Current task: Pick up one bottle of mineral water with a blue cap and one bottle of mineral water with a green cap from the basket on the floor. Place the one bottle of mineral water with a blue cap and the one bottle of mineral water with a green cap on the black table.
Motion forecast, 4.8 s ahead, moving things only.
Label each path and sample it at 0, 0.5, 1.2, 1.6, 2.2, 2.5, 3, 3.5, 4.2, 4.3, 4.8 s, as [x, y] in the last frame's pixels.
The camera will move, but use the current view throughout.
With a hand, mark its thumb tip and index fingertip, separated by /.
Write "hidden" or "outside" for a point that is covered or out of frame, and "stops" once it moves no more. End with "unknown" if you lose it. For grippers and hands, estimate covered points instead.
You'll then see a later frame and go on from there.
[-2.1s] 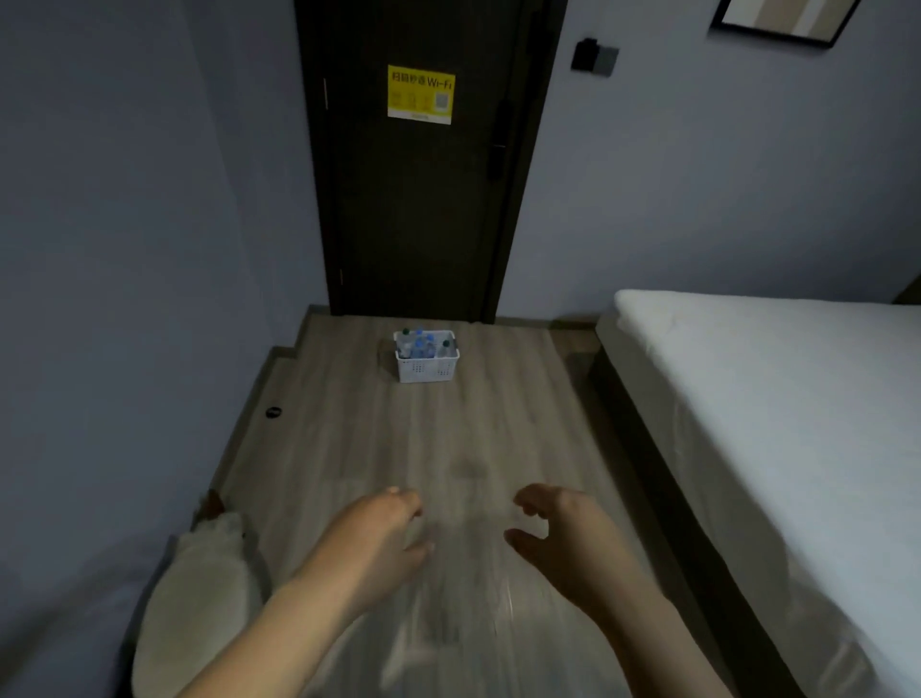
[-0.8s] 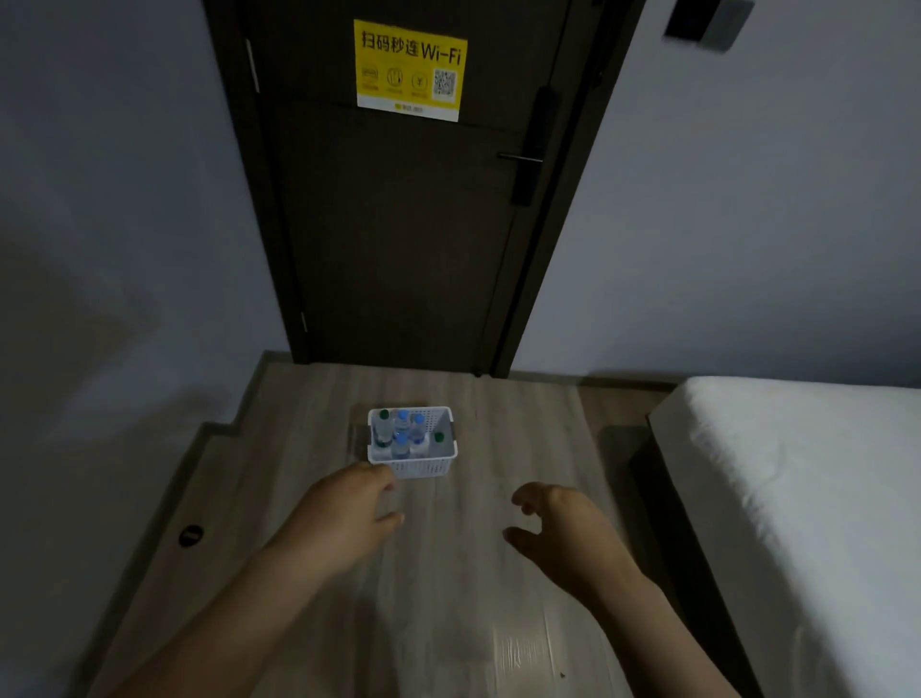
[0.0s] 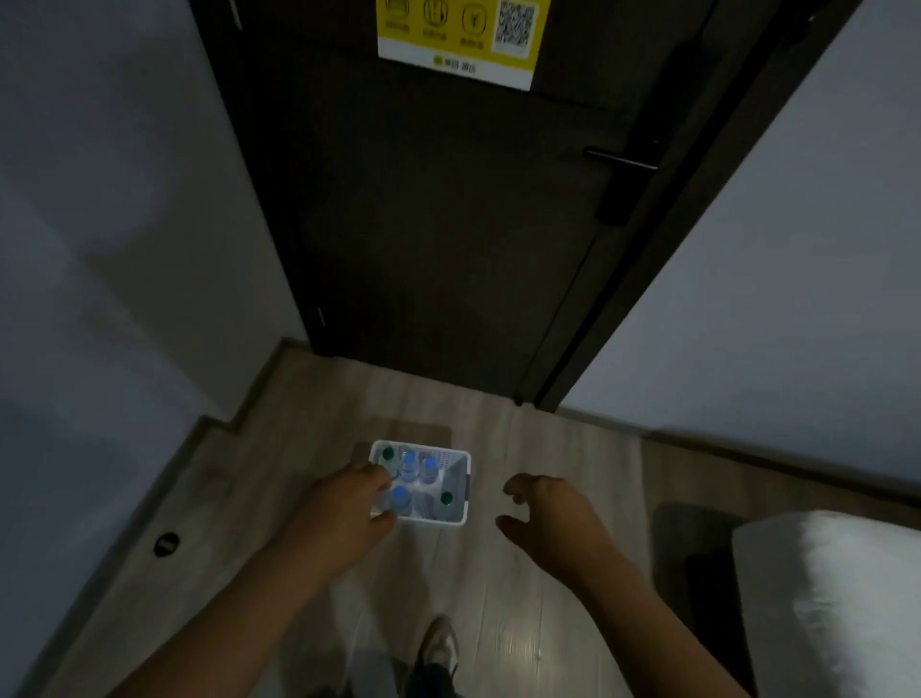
blue-capped water bottle: [401, 502] [401, 502] [401, 502] [401, 502] [400, 500] [401, 500] [406, 497] [411, 459] [402, 315] [394, 263] outside
green-capped water bottle: [445, 502] [445, 502] [445, 502] [445, 502] [441, 505] [439, 506] [442, 499] [449, 459] [475, 316] [484, 268] hidden
left hand: [399, 505]/[393, 484] [402, 468]/[398, 458] [401, 491]/[396, 475] [406, 502]/[404, 482] [408, 499]/[406, 486] [408, 496]/[407, 483] [415, 486]/[413, 484] [423, 437]/[421, 440] [432, 263]/[425, 271] [429, 193]/[424, 206] unknown
right hand: [494, 514]/[499, 481] [467, 474]/[474, 455] [437, 491]/[444, 478] [434, 500]/[439, 483] [435, 498]/[442, 485] [434, 497]/[437, 493] [442, 482]/[443, 487] [452, 434]/[454, 442] [476, 257]/[484, 281] [486, 186]/[496, 220] unknown

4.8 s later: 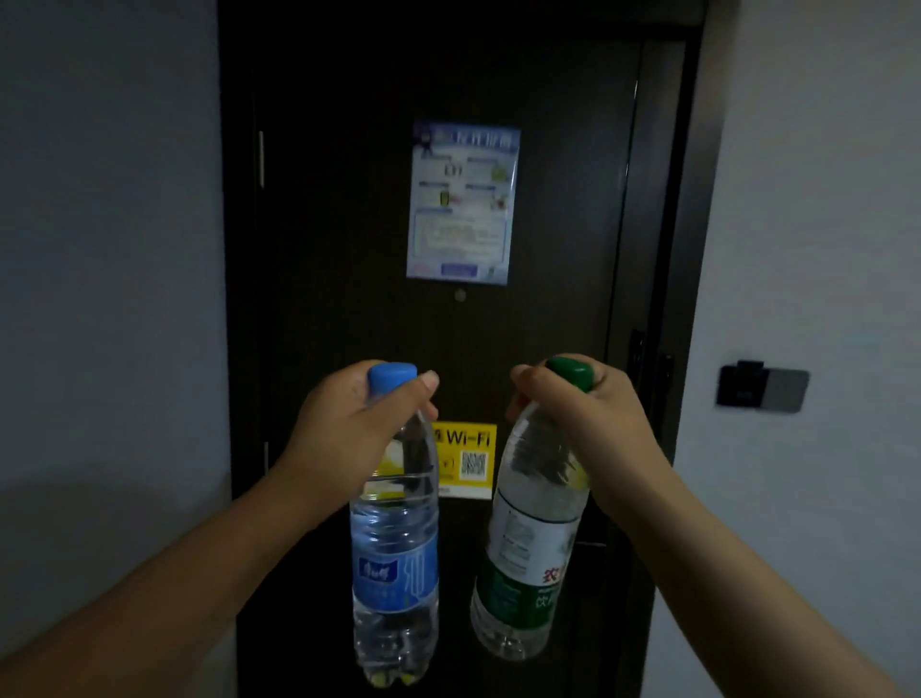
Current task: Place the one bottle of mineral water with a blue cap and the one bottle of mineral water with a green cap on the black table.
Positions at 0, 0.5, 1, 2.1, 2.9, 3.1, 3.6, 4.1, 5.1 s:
blue-capped water bottle: [394, 530] [357, 481] [378, 441] hidden hidden hidden hidden hidden hidden
green-capped water bottle: [532, 518] [522, 467] [505, 402] hidden hidden hidden hidden hidden hidden
left hand: [430, 374]/[433, 403] [394, 289]/[407, 326] [397, 285]/[390, 323] unknown
right hand: [516, 369]/[520, 401] [498, 289]/[505, 318] [460, 282]/[468, 301] unknown

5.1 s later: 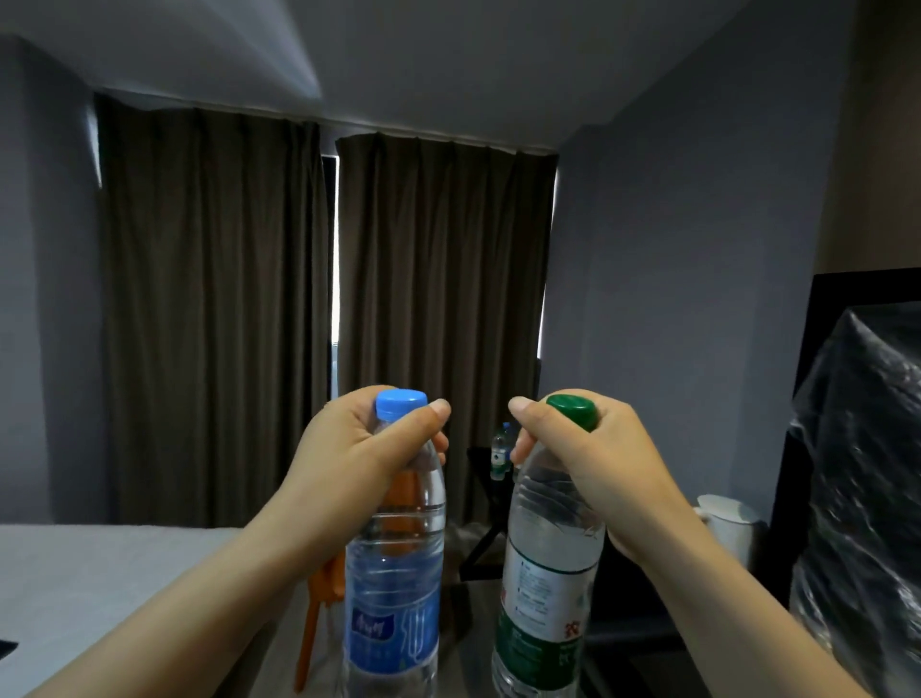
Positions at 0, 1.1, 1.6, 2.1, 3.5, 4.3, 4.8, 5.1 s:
blue-capped water bottle: [394, 561] [446, 425] [446, 421] [464, 432] [515, 467] stops
green-capped water bottle: [550, 558] [510, 429] [502, 432] [519, 447] [546, 481] stops
left hand: [439, 403]/[440, 432] [460, 368]/[460, 380] [459, 381]/[455, 387] [478, 398]/[474, 405] [521, 446]/[522, 443] stops
right hand: [512, 399]/[523, 449] [494, 369]/[498, 385] [491, 381]/[492, 393] [508, 401]/[511, 411] [533, 442]/[541, 447] [535, 446]/[538, 445] [535, 445]/[542, 452] [534, 448]/[542, 454]

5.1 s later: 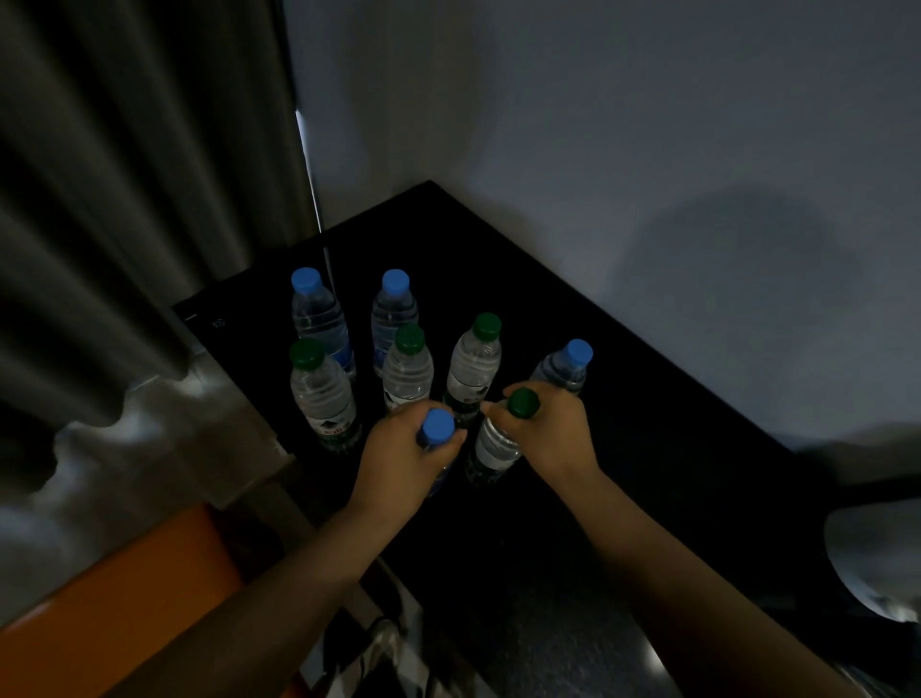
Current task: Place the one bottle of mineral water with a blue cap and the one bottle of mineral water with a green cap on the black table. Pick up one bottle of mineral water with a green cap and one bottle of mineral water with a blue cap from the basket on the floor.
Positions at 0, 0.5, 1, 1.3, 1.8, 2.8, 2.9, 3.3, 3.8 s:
left hand: [459, 431]/[451, 416] [462, 430]/[450, 421] [541, 466]/[539, 440] [652, 602]/[658, 560] outside unknown
right hand: [488, 406]/[511, 408] [545, 455]/[554, 413] [585, 567]/[597, 531] [710, 697]/[717, 675] outside unknown

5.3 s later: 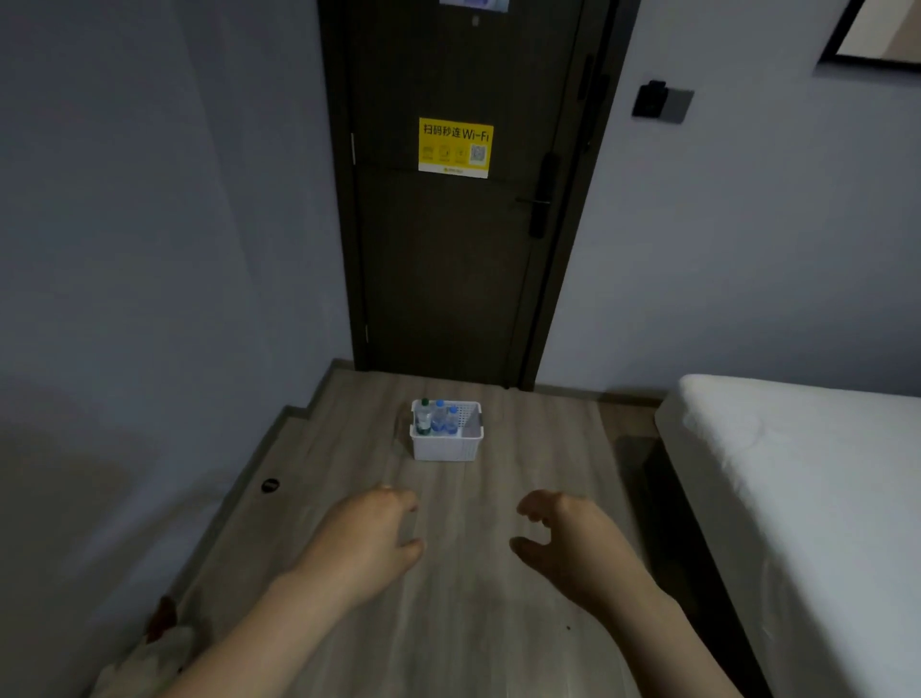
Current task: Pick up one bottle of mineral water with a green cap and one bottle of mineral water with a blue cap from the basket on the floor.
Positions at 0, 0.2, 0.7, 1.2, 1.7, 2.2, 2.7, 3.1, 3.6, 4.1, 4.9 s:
left hand: [431, 535]/[424, 496] [428, 456]/[422, 432] [402, 354]/[403, 343] [417, 306]/[416, 304] [420, 290]/[419, 290] [417, 294]/[416, 294] [424, 325]/[421, 325] [422, 374]/[418, 372] [427, 404]/[425, 393] stops
right hand: [505, 539]/[509, 503] [489, 464]/[495, 440] [452, 375]/[459, 361] [463, 323]/[464, 316] [459, 305]/[460, 302] [445, 299]/[448, 297] [451, 328]/[454, 326] [446, 370]/[448, 367] [439, 399]/[441, 393] [436, 405]/[436, 399] [435, 403]/[435, 399]

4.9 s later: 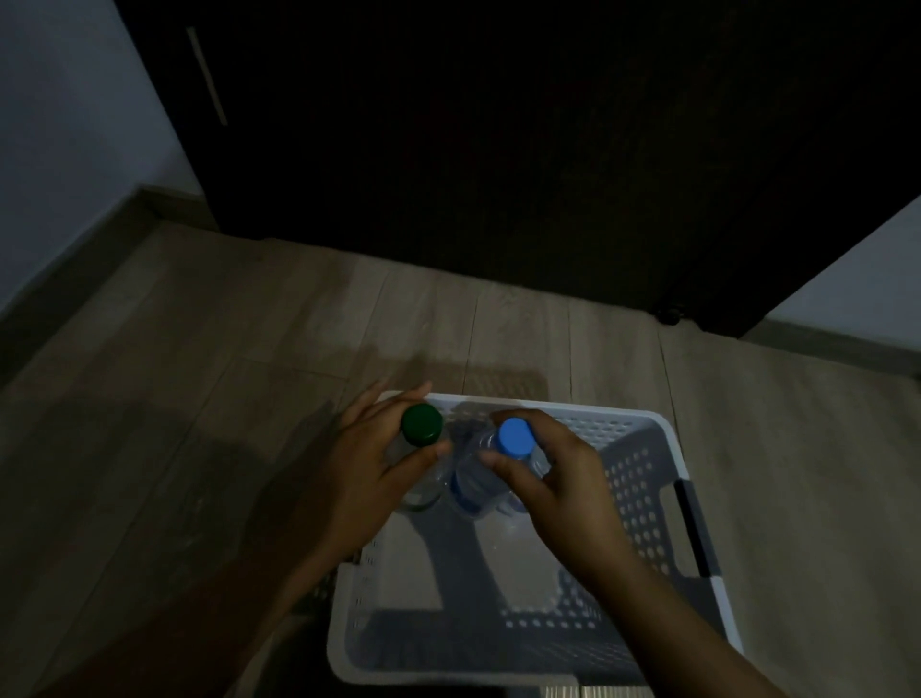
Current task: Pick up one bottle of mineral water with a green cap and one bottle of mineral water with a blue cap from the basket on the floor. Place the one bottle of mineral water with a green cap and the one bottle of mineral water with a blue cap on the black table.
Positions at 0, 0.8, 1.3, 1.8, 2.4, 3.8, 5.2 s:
green-capped water bottle: [420, 458] [435, 258] hidden hidden hidden hidden hidden
blue-capped water bottle: [491, 465] [600, 263] hidden hidden hidden hidden hidden
left hand: [445, 439]/[429, 382] [473, 42]/[478, 108] unknown
right hand: [485, 447]/[485, 424] [677, 14]/[643, 82] unknown

